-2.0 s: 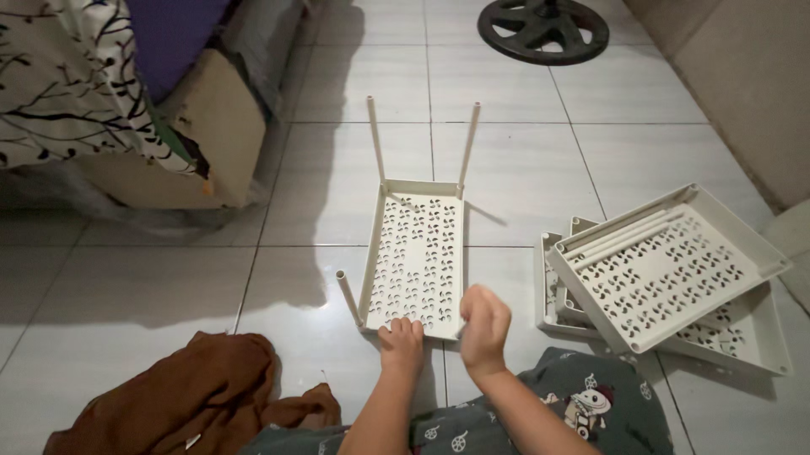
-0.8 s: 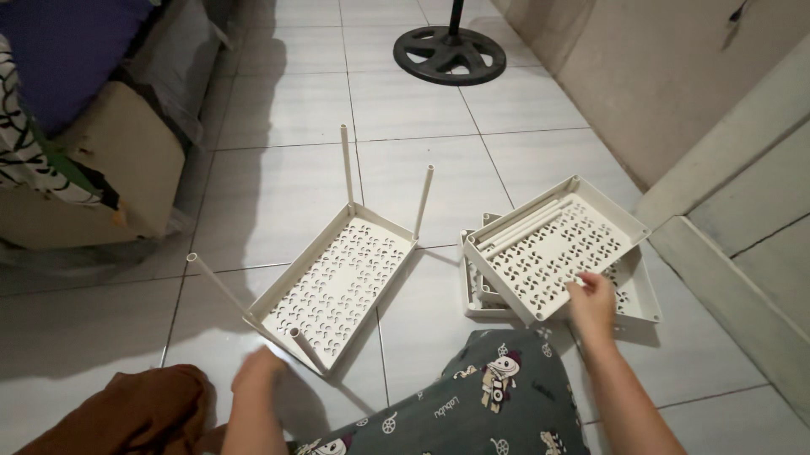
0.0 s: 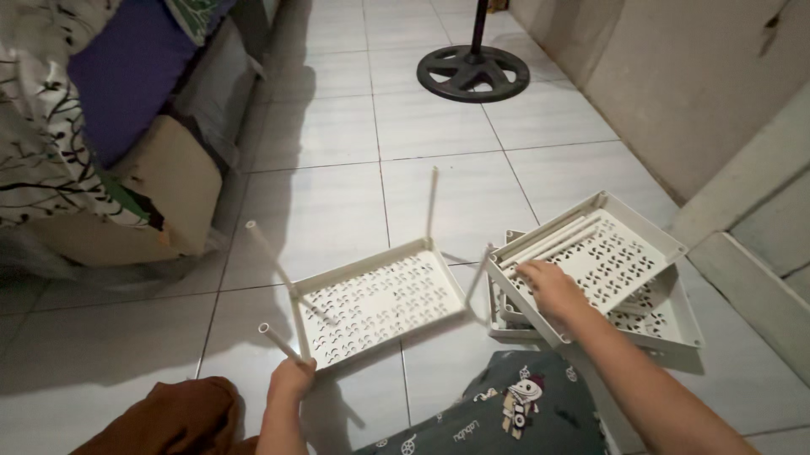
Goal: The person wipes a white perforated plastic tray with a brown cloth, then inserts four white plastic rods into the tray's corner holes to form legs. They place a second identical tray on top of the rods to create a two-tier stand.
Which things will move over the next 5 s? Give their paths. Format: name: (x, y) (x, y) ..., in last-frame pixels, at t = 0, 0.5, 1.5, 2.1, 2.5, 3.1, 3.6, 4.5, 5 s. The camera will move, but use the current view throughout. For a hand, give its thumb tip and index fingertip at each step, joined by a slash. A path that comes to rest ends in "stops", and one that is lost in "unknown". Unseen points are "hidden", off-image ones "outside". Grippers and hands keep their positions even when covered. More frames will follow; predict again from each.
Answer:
white perforated tray with upright legs: (377, 302) (386, 306) (390, 317) stops
white perforated tray holding loose rods: (587, 264) (587, 264) (622, 240) (474, 277) (437, 336) (335, 232) (378, 233) stops
left hand: (314, 360)/(305, 365) (319, 358)/(309, 373) (377, 369)/(356, 387) (397, 340)/(378, 321) (337, 423)/(321, 372) (202, 312)/(229, 282) (258, 283)/(282, 270) (245, 264)/(262, 268) (251, 269)/(266, 274)
right hand: (528, 283)/(516, 269) (605, 290)/(635, 267) (622, 292)/(621, 292) (515, 368)/(516, 382) (483, 346)/(476, 331) (549, 268)/(548, 242) (502, 271)/(491, 263) stops

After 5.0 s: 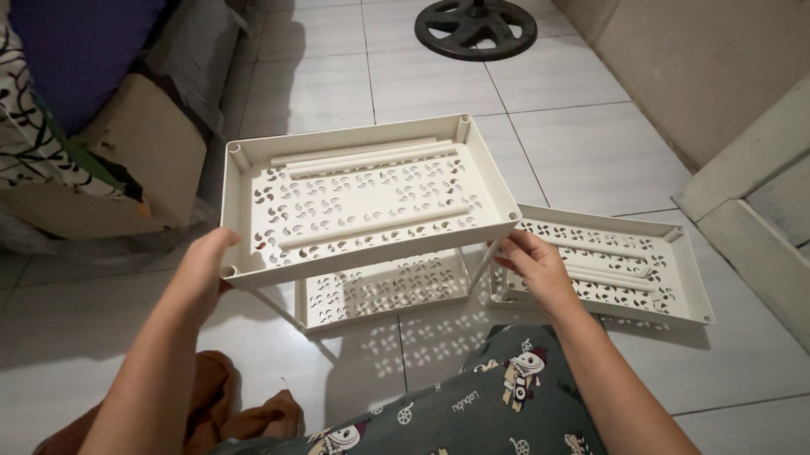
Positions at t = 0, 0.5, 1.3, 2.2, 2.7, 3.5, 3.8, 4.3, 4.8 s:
white perforated tray holding loose rods: (367, 200) (360, 201) (367, 196) (362, 201) (360, 200) (363, 205) (360, 202) (366, 191) (384, 209)
left hand: (233, 236)/(250, 242) (229, 239)/(234, 240) (236, 230)/(234, 230) (467, 234)/(463, 209) (511, 224)/(486, 226) (511, 223)/(492, 230) (508, 220)/(491, 229) (503, 228)/(495, 229) (379, 264)/(368, 259)
right hand: (506, 243)/(494, 234) (502, 248)/(493, 235) (504, 249)/(497, 236) (495, 259)/(491, 246) (488, 253)/(484, 248) (492, 257)/(503, 228) (491, 256)/(493, 240) (496, 258)/(497, 253) (502, 257)/(507, 245)

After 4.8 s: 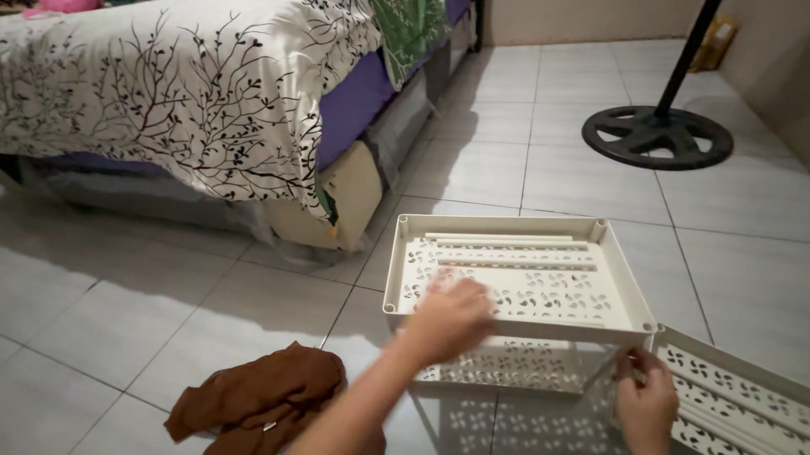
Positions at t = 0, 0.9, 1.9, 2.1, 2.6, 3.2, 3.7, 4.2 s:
white perforated tray with upright legs: (496, 361) (475, 341) (469, 324) (463, 317) (484, 323) (455, 337) (471, 320) (478, 333)
white perforated tray holding loose rods: (510, 277) (517, 255) (499, 245) (495, 242) (508, 246) (485, 242) (504, 255) (516, 260)
left hand: (494, 323)/(486, 315) (461, 344)/(455, 348) (479, 348)/(472, 346) (480, 350)/(474, 345) (490, 363)/(487, 356) (405, 324)/(400, 311) (459, 346)/(473, 343) (475, 358)/(478, 354)
right hand: (624, 360)/(633, 350) (516, 322)/(557, 307) (409, 280)/(438, 238) (410, 289)/(437, 247) (418, 292)/(443, 247) (451, 323)/(452, 299) (460, 295)/(464, 270) (426, 256)/(454, 217)

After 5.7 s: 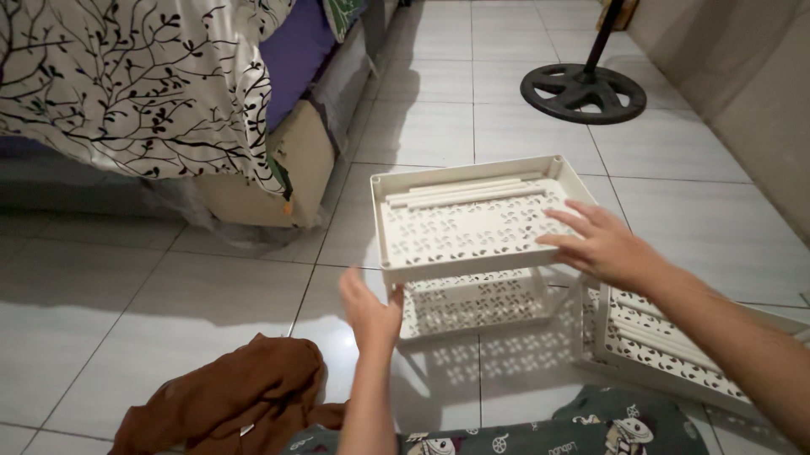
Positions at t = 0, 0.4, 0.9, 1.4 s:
white perforated tray with upright legs: (468, 301) (479, 295) (499, 287) (509, 289)
white perforated tray holding loose rods: (483, 219) (500, 215) (505, 213) (508, 215)
left hand: (397, 288)/(355, 273) (435, 291)/(433, 279) (440, 292)/(441, 279) (443, 293)/(444, 287)
right hand: (554, 264)/(537, 242) (473, 213)/(482, 158) (372, 267)/(391, 209) (381, 273)/(404, 211)

